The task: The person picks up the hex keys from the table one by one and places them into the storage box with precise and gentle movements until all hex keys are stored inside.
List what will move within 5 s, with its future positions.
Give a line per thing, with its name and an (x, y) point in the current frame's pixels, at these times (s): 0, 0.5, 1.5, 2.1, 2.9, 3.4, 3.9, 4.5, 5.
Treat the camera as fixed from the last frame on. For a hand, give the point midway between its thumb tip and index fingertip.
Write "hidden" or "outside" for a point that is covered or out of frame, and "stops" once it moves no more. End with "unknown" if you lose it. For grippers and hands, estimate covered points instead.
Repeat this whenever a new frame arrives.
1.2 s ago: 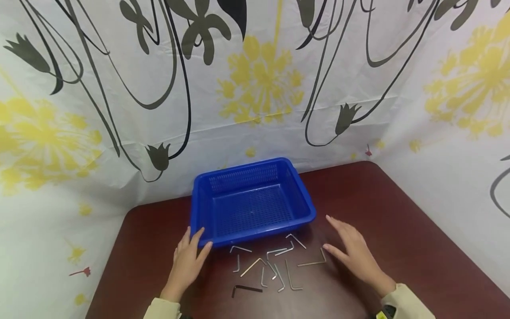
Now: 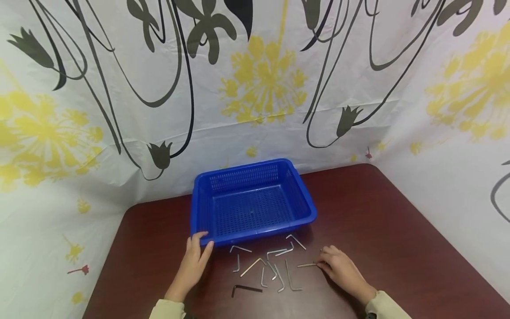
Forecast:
brass-colored hex key: (312, 265) (310, 265) (310, 259) (296, 228) (278, 204) (269, 193) (263, 188) (262, 187) (264, 191)
right hand: (322, 265) (321, 264) (322, 258) (309, 226) (292, 202) (282, 191) (275, 185) (273, 185) (276, 191)

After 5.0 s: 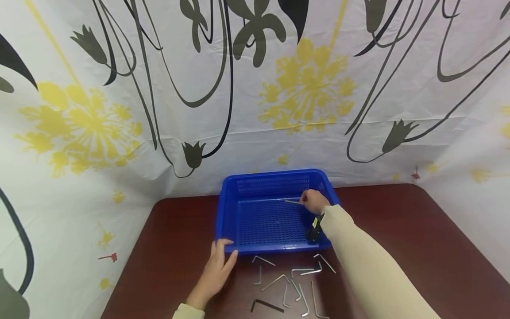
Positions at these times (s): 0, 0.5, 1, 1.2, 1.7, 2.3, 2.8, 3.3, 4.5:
left hand: (239, 247) (239, 246) (239, 245) (239, 245) (239, 244) (241, 257) (255, 278) (266, 295) (265, 300)
right hand: (308, 203) (307, 212) (306, 212) (306, 212) (305, 196) (311, 197) (319, 209) (325, 226) (335, 244)

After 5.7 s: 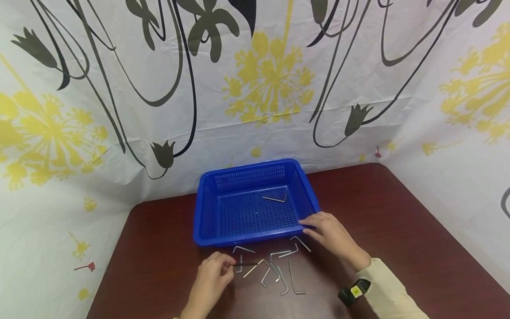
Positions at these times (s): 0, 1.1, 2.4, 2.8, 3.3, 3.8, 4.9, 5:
black hex key: (243, 265) (244, 222) (251, 193) (254, 191) (253, 193) (254, 198) (253, 204) (254, 204)
left hand: (236, 267) (238, 223) (246, 191) (250, 188) (249, 191) (249, 198) (249, 206) (249, 207)

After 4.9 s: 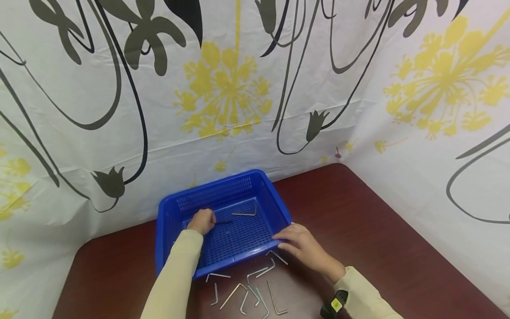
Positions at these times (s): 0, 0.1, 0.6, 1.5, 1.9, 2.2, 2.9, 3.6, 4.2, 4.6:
brass-colored hex key: (273, 300) (273, 300) (273, 300) (273, 300) (273, 300) (273, 300) (270, 297) (269, 297) (276, 285) (273, 268)
left hand: (218, 224) (218, 225) (214, 217) (211, 237) (211, 261) (211, 265) stops
right hand: (280, 242) (280, 242) (280, 242) (266, 255) (265, 275) (269, 290) (280, 310) (284, 308) (287, 296) (286, 277)

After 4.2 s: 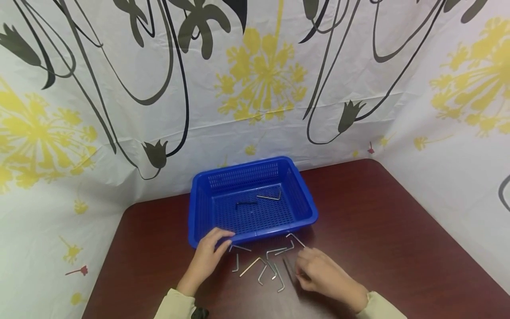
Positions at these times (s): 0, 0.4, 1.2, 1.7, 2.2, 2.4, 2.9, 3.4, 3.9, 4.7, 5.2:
brass-colored hex key: (296, 265) (294, 248) (288, 215) (284, 204) (282, 197) (281, 196) (278, 191) (277, 187) hidden hidden hidden
right hand: (305, 276) (307, 258) (301, 225) (296, 212) (293, 202) (291, 200) (286, 195) (285, 192) (283, 192) (280, 192) (278, 194)

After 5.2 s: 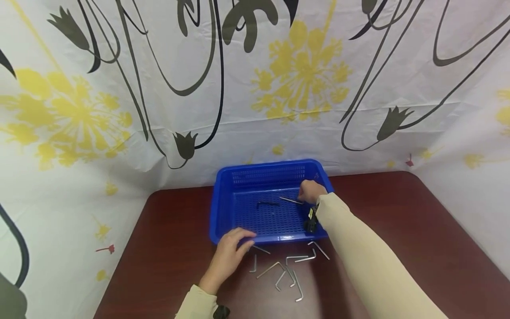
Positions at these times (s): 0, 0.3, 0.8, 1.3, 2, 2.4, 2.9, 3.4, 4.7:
left hand: (259, 239) (259, 239) (259, 239) (260, 239) (264, 243) (272, 263) (272, 273) (272, 272) (274, 269)
right hand: (304, 198) (304, 200) (306, 201) (305, 201) (314, 200) (312, 209) (316, 220) (323, 229) (328, 235)

